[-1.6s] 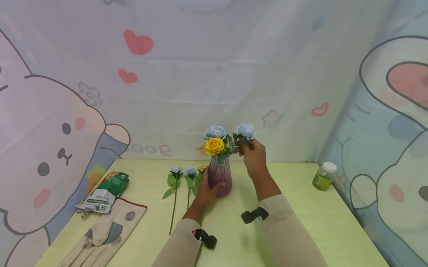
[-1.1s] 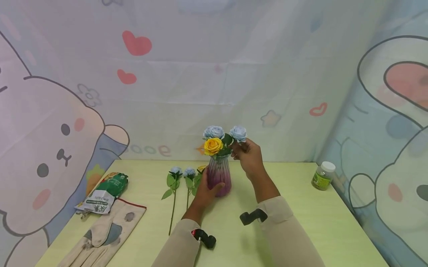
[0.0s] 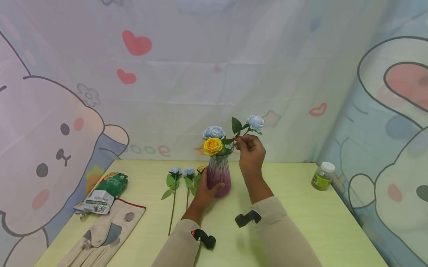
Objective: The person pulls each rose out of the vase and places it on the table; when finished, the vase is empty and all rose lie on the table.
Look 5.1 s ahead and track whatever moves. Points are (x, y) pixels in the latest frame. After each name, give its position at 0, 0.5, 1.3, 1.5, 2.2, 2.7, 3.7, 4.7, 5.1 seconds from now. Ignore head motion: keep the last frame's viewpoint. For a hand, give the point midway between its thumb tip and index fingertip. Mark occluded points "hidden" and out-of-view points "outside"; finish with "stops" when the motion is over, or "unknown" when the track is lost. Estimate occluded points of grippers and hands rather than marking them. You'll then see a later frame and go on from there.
light blue rose: (253, 125) (254, 121) (265, 123) (274, 121) (296, 134) (300, 147) (247, 165) (243, 174) (239, 175)
right hand: (235, 138) (230, 143) (234, 141) (239, 138) (257, 137) (265, 145) (239, 184) (238, 190) (237, 190)

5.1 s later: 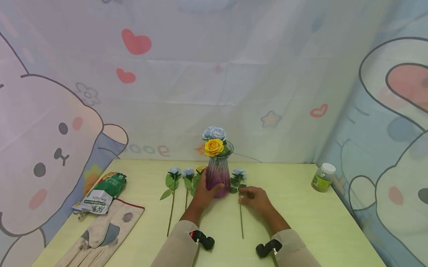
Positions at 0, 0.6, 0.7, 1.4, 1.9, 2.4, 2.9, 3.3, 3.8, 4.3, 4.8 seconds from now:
light blue rose: (219, 134) (219, 134) (219, 134) (219, 134) (219, 134) (219, 134) (219, 134) (219, 134) (217, 135) (233, 127) (238, 132)
right hand: (237, 191) (241, 182) (240, 181) (234, 161) (226, 155) (219, 156) (228, 142) (223, 144) (221, 144) (239, 139) (242, 138)

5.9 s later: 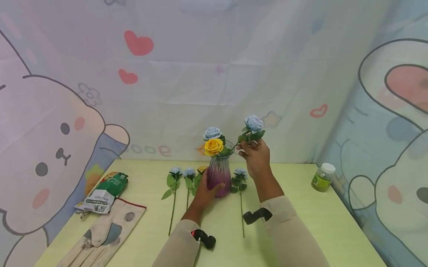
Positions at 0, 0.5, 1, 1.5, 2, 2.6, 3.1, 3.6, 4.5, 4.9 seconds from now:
light blue rose: (253, 125) (258, 117) (259, 119) (271, 117) (284, 127) (299, 137) (309, 149) (293, 150) (262, 165) (256, 172)
right hand: (240, 138) (243, 138) (239, 138) (245, 138) (248, 140) (260, 141) (273, 146) (265, 159) (251, 184) (250, 190)

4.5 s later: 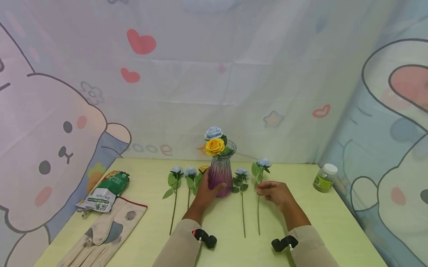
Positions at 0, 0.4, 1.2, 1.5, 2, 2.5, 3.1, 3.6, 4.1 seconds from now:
light blue rose: (263, 165) (257, 172) (259, 175) stops
right hand: (252, 184) (251, 190) (254, 182) (248, 168) (231, 152) (219, 151) (214, 150) (214, 149) (219, 146)

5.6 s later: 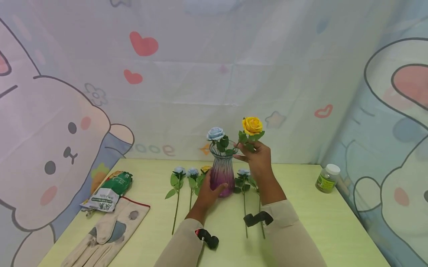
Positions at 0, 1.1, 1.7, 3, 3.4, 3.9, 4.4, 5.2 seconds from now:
yellow rose: (252, 127) (273, 120) (295, 131) (291, 148) (278, 151) (273, 159) (275, 167) (275, 176)
right hand: (235, 142) (241, 143) (252, 141) (263, 157) (258, 169) (263, 181) (268, 188) (268, 195)

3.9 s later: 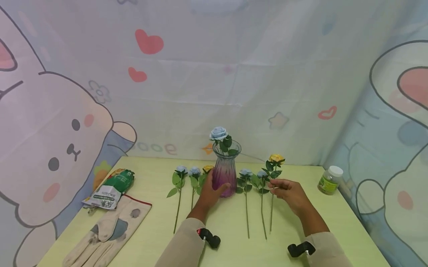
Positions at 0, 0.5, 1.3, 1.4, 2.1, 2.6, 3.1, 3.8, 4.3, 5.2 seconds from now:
yellow rose: (276, 160) (278, 167) (277, 177) stops
light blue rose: (218, 134) (218, 134) (218, 134) (218, 134) (218, 134) (218, 134) (218, 134) (218, 134) (218, 135) (231, 134)
right hand: (265, 182) (270, 188) (270, 196) (270, 196) (268, 185) (255, 168) (245, 151) (228, 142) (225, 141) (236, 137)

